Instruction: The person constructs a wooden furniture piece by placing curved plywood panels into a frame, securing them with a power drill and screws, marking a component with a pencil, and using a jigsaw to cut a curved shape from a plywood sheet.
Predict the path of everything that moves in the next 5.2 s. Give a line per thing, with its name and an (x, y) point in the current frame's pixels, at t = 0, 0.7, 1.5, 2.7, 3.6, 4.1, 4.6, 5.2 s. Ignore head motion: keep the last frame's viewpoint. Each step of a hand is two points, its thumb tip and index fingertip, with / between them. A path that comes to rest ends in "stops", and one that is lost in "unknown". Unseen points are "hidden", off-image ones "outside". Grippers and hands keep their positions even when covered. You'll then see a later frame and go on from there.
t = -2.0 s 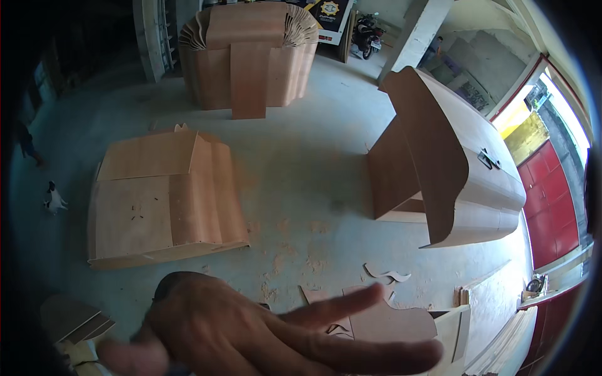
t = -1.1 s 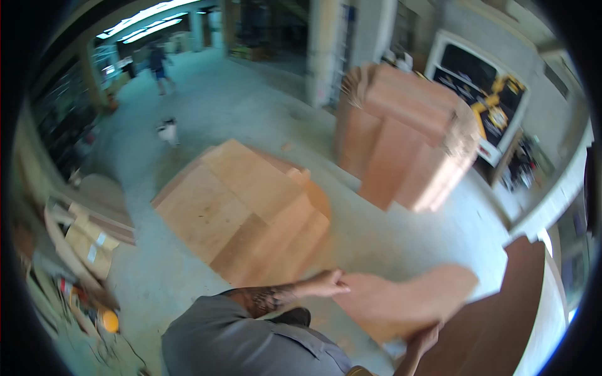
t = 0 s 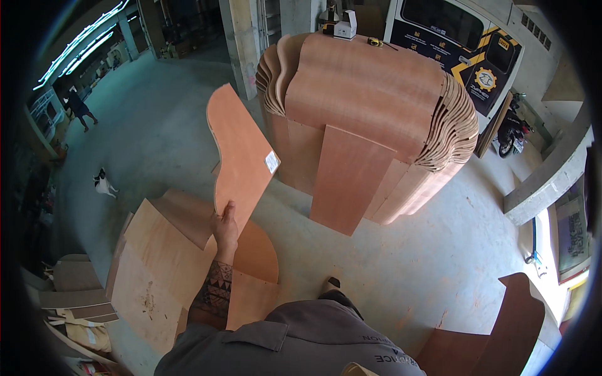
curved plywood rib panel: (242, 160) (282, 63) (298, 68) (286, 35) (308, 62) (314, 71) (313, 70) (290, 39)
left hand: (231, 202)/(232, 203) (273, 87)/(270, 93) (283, 94)/(284, 96) (274, 8)/outside (319, 34)/(324, 32) (325, 42)/(328, 40) (325, 41)/(329, 40) outside
right hand: (371, 340)/(369, 345) (302, 71)/(287, 69) (300, 101)/(303, 101) (309, 87)/(319, 92) (297, 105)/(305, 105) (302, 112)/(313, 116) (302, 110)/(312, 114) (281, 83)/(292, 88)

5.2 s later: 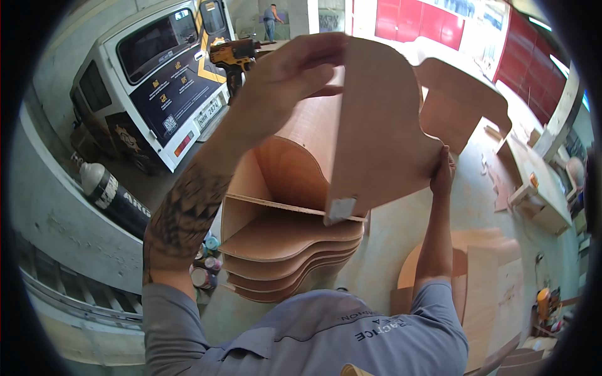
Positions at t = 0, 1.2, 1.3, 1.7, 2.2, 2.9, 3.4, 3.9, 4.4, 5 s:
curved plywood rib panel: (379, 132) (336, 179) (340, 174) (475, 152) (423, 155) (291, 173) (289, 177) (287, 178) (288, 188) (294, 193)
left hand: (331, 63)/(340, 36) (342, 154)/(343, 133) (341, 149)/(342, 126) (424, 131)/(422, 76) (304, 152)/(310, 101) (244, 142)/(242, 127) (246, 149)/(250, 128) (245, 146)/(242, 135) (233, 165)/(230, 156) (231, 167)/(226, 162)
right hand: (447, 148)/(434, 147) (360, 204)/(360, 194) (367, 204)/(365, 195) (490, 215)/(491, 212) (480, 217)/(473, 192) (357, 199)/(371, 193) (356, 204)/(364, 200) (359, 205)/(364, 210) (358, 210)/(362, 213) (366, 225)/(363, 221)

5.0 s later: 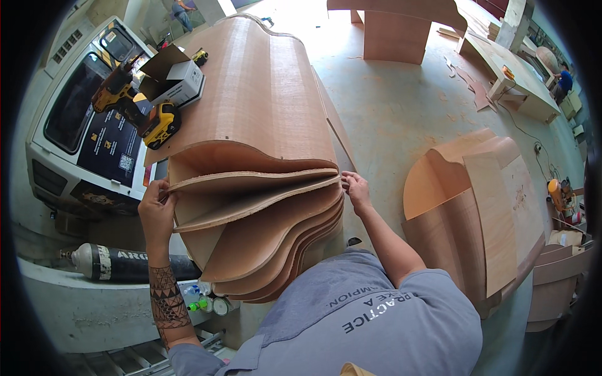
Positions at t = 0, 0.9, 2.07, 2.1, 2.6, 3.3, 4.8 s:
curved plywood rib panel: (252, 182) (249, 180) (240, 185) (238, 185) (239, 177) (236, 172) (236, 173)
left hand: (176, 191)/(169, 190) (175, 189)/(171, 179) (174, 193)/(173, 181) (175, 193)/(173, 180) (176, 175)/(169, 163) (177, 164)/(170, 159) (170, 158)/(167, 153)
right hand: (346, 178)/(341, 174) (334, 172)/(332, 169) (340, 171)/(338, 168) (340, 171)/(338, 168) (342, 167)/(342, 164) (341, 165)/(341, 163) (334, 164)/(335, 162)

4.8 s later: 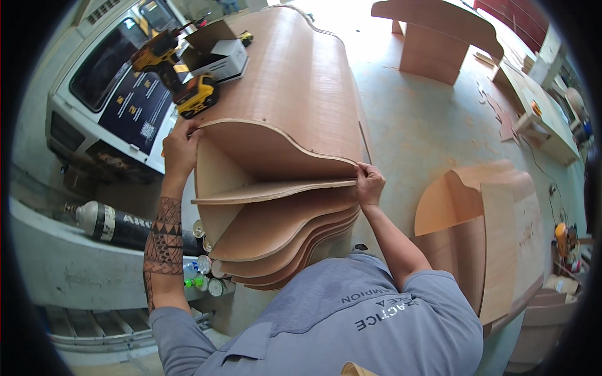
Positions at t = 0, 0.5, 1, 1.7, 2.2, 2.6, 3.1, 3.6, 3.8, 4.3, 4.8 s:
curved plywood rib panel: (263, 156) (277, 152) (268, 155) (272, 154) (269, 120) (290, 242) (263, 243) (277, 153) (272, 168) (274, 161) (274, 163)
left hand: (201, 129)/(198, 124) (201, 127)/(201, 121) (203, 130)/(202, 122) (205, 136)/(203, 126) (154, 128)/(143, 107) (163, 260)/(137, 236) (161, 286)/(145, 276) (183, 149)/(177, 144) (187, 151)/(182, 145) (194, 142)/(191, 134) (197, 147)/(193, 141)
right hand: (359, 166)/(360, 164) (374, 177)/(374, 175) (363, 172)/(363, 171) (364, 173)/(362, 171) (431, 154)/(438, 147) (514, 207)/(512, 198) (461, 199)/(443, 214) (379, 147)/(373, 154) (366, 150)/(359, 158) (361, 174)/(359, 169) (359, 175)/(356, 175)

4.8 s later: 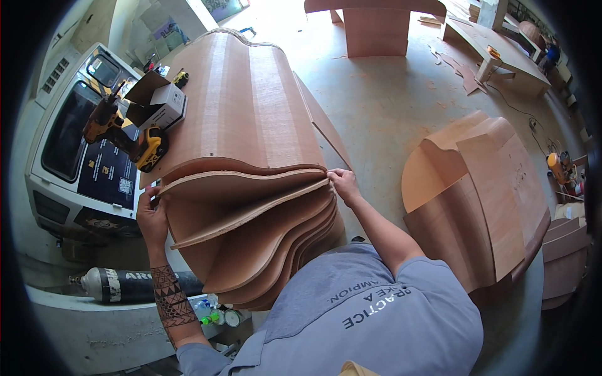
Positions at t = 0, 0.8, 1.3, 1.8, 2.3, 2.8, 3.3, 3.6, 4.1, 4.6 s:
left hand: (165, 194)/(161, 189) (174, 190)/(167, 180) (168, 201)/(164, 194) (166, 205)/(162, 200) (169, 207)/(163, 199) (174, 210)/(170, 203) (170, 211)/(167, 205) stops
right hand: (329, 174)/(326, 175) (327, 170)/(333, 170) (324, 171)/(330, 169) (326, 172)/(324, 170) (322, 170)/(323, 166) (327, 171)/(326, 167) (322, 172)/(322, 167) (321, 172)/(322, 168) (319, 173)/(320, 168) (318, 175)/(339, 168)

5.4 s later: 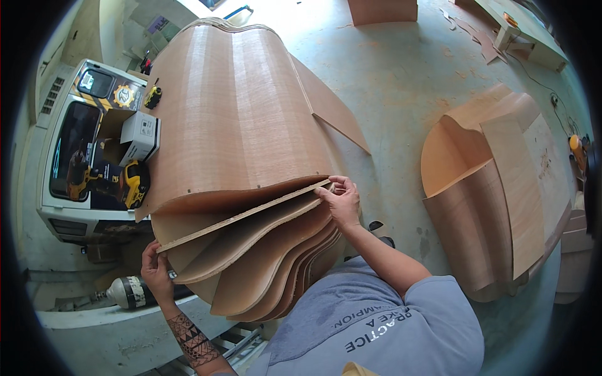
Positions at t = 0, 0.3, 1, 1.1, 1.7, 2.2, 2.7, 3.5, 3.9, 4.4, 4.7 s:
curved plywood rib panel: (245, 215) (239, 213) (231, 204) (233, 203) (228, 202) (224, 204) (229, 203) stops
left hand: (163, 251)/(159, 245) (163, 246)/(159, 240) (156, 222)/(150, 213) (158, 221)/(153, 212) stops
right hand: (318, 188)/(332, 180) (321, 187)/(329, 178) (321, 177)/(328, 174) (321, 178)/(328, 175) (327, 172)/(334, 171) (327, 171)/(336, 169) (324, 173)/(332, 172) (323, 174)/(331, 172) (327, 173)/(334, 171) stops

